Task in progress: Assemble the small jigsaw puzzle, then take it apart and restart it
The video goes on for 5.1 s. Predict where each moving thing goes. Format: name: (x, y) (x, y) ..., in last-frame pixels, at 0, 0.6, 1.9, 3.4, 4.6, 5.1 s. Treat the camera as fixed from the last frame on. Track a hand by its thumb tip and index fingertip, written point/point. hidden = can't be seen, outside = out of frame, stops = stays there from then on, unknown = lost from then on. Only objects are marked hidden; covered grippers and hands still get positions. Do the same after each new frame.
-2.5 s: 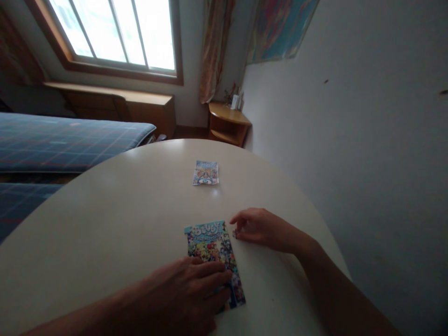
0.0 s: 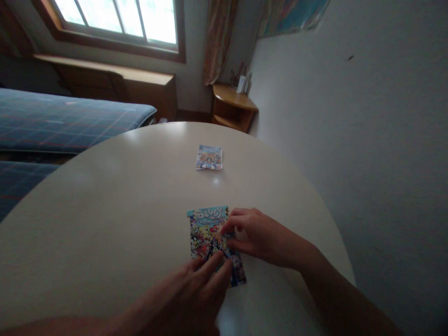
left hand: (227, 322)/(233, 274) (221, 324)/(229, 278) (213, 326)/(229, 282) (208, 317)/(226, 283) (206, 323)/(226, 283) (205, 320)/(225, 285)
right hand: (229, 241)/(222, 239) (238, 243)/(236, 245) (244, 221)/(240, 221) (242, 223)/(238, 219) (243, 232)/(239, 230) (249, 234)/(236, 228)

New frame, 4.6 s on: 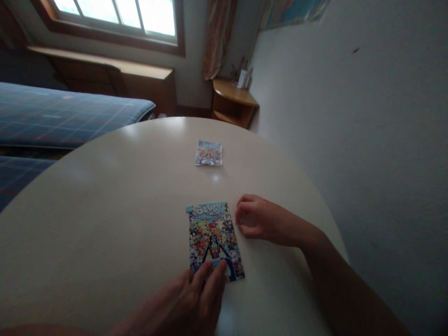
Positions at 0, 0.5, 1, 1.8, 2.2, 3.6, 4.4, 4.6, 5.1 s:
left hand: (204, 316)/(225, 277) (204, 312)/(224, 279) (204, 312)/(224, 277) (216, 318)/(224, 279) (212, 264)/(216, 274) (185, 204)/(186, 203) (189, 203)/(189, 204) (188, 203)/(190, 204) (190, 203)/(194, 207)
right hand: (241, 228)/(238, 226) (248, 229)/(235, 224) (249, 230)/(246, 221) (249, 231)/(248, 229) (247, 221)/(245, 220) (222, 257)/(207, 216) (193, 280)/(183, 221) (197, 279)/(184, 222) (204, 268)/(191, 225)

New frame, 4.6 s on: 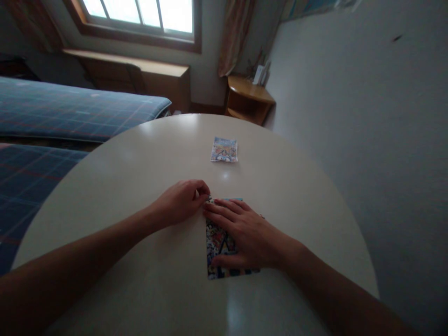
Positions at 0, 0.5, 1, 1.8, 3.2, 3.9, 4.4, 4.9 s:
colorful Bluey jigsaw puzzle: (225, 239) (225, 239) (225, 239) (225, 222) (223, 209) stops
small multicolored puzzle piece: hidden hidden hidden hidden (255, 210) (253, 207) (252, 204) (250, 199)
teal corner puzzle piece: (209, 199) (209, 202) (209, 202) hidden (204, 182) stops
left hand: (205, 196)/(207, 198) (208, 196)/(210, 201) (207, 197)/(209, 200) (210, 196)/(211, 195) (216, 220)/(231, 209) (225, 252)/(231, 245) (220, 252)/(233, 236) (218, 255)/(233, 236)
right hand: (215, 267)/(203, 214) (221, 258)/(209, 217) (221, 259)/(208, 217) (222, 257)/(208, 206) (258, 212)/(259, 212) (258, 209)/(257, 209) (258, 208)/(254, 206) (255, 204)/(250, 202)

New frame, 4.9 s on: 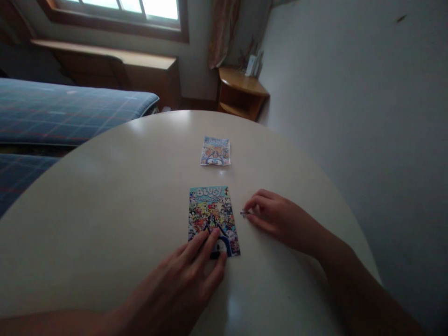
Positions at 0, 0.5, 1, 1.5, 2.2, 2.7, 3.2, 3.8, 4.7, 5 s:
left hand: (209, 281)/(226, 256) (212, 280)/(225, 254) (212, 275)/(222, 250) (212, 267)/(222, 250) (208, 260)/(220, 250) (211, 261)/(217, 257) (210, 259)/(218, 256) (206, 258)/(220, 251) (219, 263)/(222, 243) (220, 264)/(222, 246)
right hand: (250, 216)/(245, 213) (235, 218)/(231, 217) (238, 214)/(232, 192) (237, 211)/(234, 191) (227, 220)/(226, 192) (224, 221)/(226, 188) (220, 221)/(226, 188) (220, 223)/(227, 187) (226, 226)/(220, 217) (223, 228)/(219, 219)

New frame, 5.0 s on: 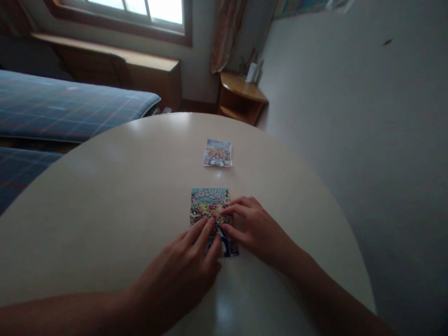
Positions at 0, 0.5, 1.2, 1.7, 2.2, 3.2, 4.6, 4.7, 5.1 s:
left hand: (220, 259)/(222, 242) (219, 259)/(221, 239) (219, 259)/(221, 237) (220, 263)/(220, 246) (220, 263)/(223, 240) (220, 263)/(222, 242) (219, 258)/(220, 229) (219, 258)/(220, 229) (220, 260)/(221, 236)
right hand: (224, 225)/(220, 216) (223, 225)/(219, 217) (221, 223)/(218, 212) (221, 223)/(219, 213) (220, 219)/(217, 211) (223, 220)/(220, 216) (225, 220)/(220, 223) (226, 221)/(220, 223) (236, 206)/(231, 204)

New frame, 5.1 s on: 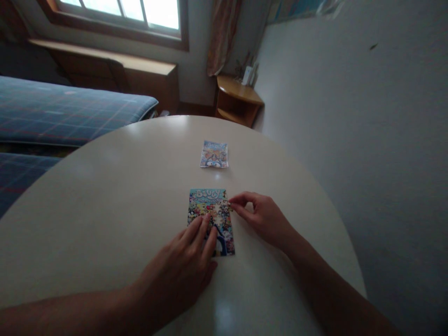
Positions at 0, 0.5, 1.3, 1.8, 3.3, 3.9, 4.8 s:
small multicolored puzzle piece: hidden hidden (233, 204) (233, 204) (221, 214) (219, 215) hidden
left hand: (217, 258)/(218, 235) (216, 259)/(218, 231) (214, 258)/(217, 230) (214, 261)/(218, 230) (217, 253)/(221, 213) (210, 247)/(222, 216) (209, 252)/(217, 239)
right hand: (232, 205)/(228, 203) (222, 203)/(216, 201) (219, 205)/(216, 206) (237, 203)/(233, 199) (224, 217)/(218, 213) (223, 216)/(218, 218) (226, 221)/(223, 220)

